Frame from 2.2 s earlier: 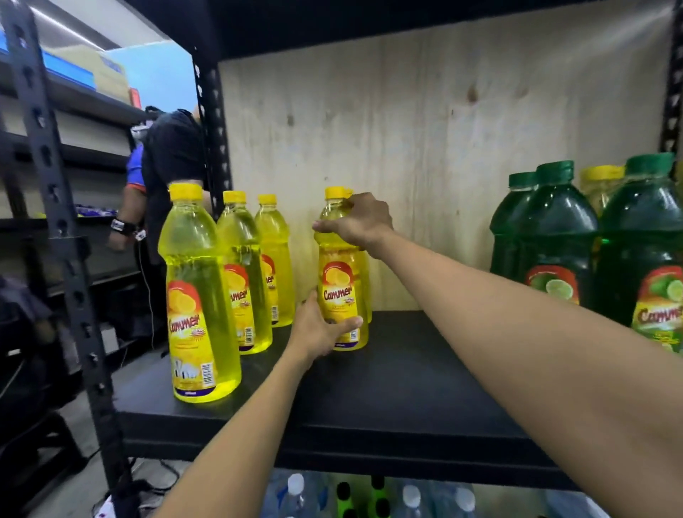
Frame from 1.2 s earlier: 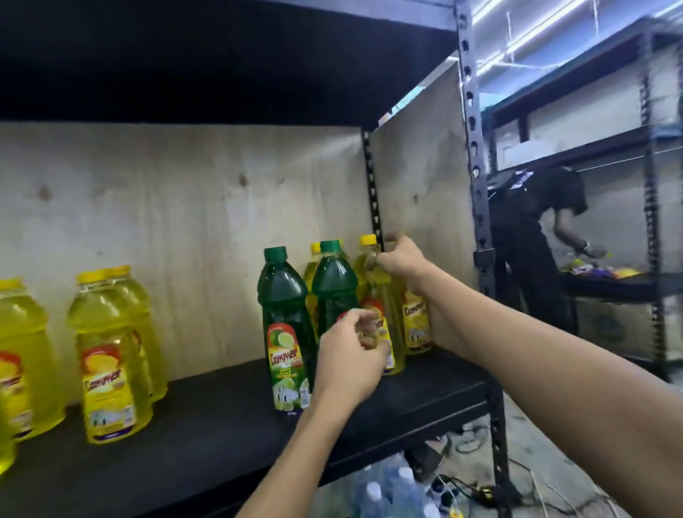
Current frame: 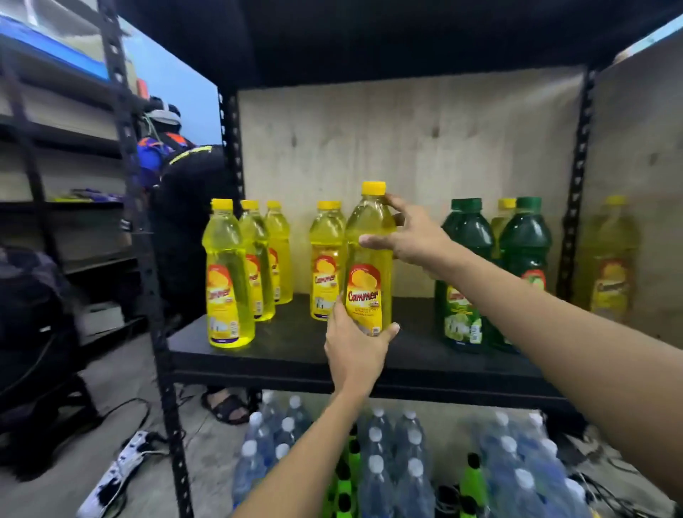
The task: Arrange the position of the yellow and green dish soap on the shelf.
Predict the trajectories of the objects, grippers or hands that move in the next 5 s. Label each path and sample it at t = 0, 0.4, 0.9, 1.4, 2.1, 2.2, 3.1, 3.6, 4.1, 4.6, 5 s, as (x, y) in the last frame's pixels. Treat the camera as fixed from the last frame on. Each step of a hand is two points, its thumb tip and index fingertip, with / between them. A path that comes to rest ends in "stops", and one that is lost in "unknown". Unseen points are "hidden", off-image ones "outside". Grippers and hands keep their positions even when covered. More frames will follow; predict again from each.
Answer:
yellow dish soap bottle: (369, 262) (317, 275) stops
green dish soap bottle: (465, 280) (465, 280) (465, 280) (461, 271) (395, 250) (394, 249) (396, 255) stops
green dish soap bottle: (442, 278) (442, 278) (442, 278) (442, 278) (442, 278) (442, 278) (457, 257) (440, 267) (409, 265) (397, 264) (398, 265)
left hand: (400, 322)/(342, 293) (343, 322)/(298, 300) (385, 325)/(373, 295) (488, 321)/(438, 294) (412, 287)/(379, 268) (413, 287)/(379, 269) (485, 306)/(432, 269) (452, 307)/(431, 272) (427, 308)/(389, 275) (413, 308)/(381, 278) (426, 297)/(413, 260)
right hand: (358, 242)/(368, 201) (299, 247)/(322, 212) (416, 204)/(431, 162) (439, 245)/(472, 210) (386, 235)/(402, 209) (387, 233)/(401, 210) (431, 235)/(454, 212) (432, 252)/(419, 219) (387, 232)/(413, 219) (376, 234)/(406, 217) (454, 218)/(471, 187)

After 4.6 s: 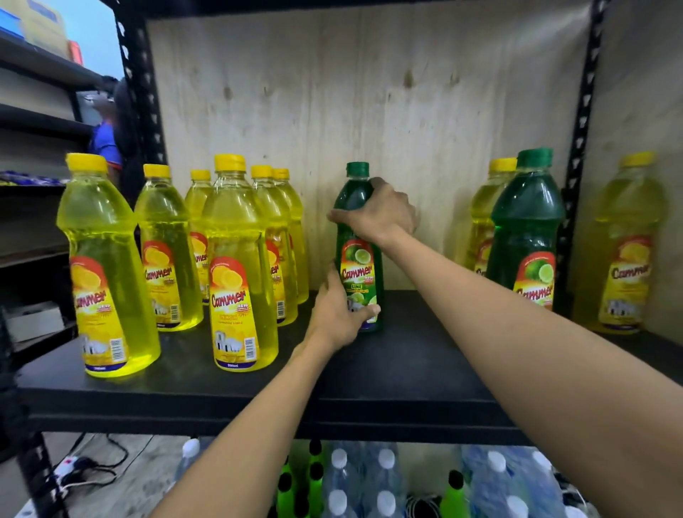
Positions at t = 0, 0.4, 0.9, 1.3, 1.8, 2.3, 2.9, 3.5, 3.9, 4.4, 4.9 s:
green dish soap bottle: (527, 251) (527, 251) (525, 265) (395, 271) (350, 272) stops
yellow dish soap bottle: (488, 235) (488, 235) (488, 235) (488, 235) (488, 235) (505, 245) (457, 237) (448, 235) stops
yellow dish soap bottle: hidden hidden hidden (531, 240) (531, 240) (531, 240) (531, 240) (531, 240) (531, 240) (492, 251) (462, 250)
left hand: (379, 307)/(339, 268) (393, 294)/(374, 243) (537, 337)/(489, 291) (399, 347)/(370, 297) (359, 351)/(321, 291) (517, 320)/(462, 283) (469, 292)/(421, 258) (461, 284)/(423, 257) (486, 274)/(467, 234) (517, 313)/(462, 275) (493, 309)/(430, 280)
right hand: (327, 209)/(368, 187) (430, 180)/(455, 135) (508, 243)/(540, 208) (370, 239)/(416, 198) (324, 249)/(375, 199) (494, 214)/(542, 178) (436, 208)/(471, 166) (430, 203)/(459, 175) (493, 198)/(539, 174) (488, 230)/(492, 200) (462, 241)/(465, 199)

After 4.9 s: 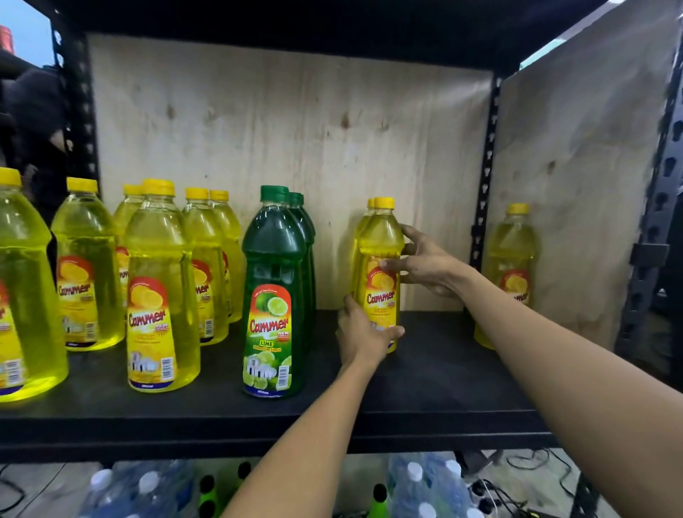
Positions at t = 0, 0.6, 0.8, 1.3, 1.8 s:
yellow dish soap bottle: (510, 278) (510, 278) (513, 282) (479, 294) (391, 298)
left hand: (405, 329)/(355, 301) (472, 314)/(449, 279) (485, 332)/(452, 303) (486, 352)/(444, 312) (396, 357)/(380, 319)
right hand: (378, 268)/(385, 231) (486, 233)/(529, 205) (484, 244)/(525, 221) (437, 246)/(479, 232) (356, 242)/(401, 224)

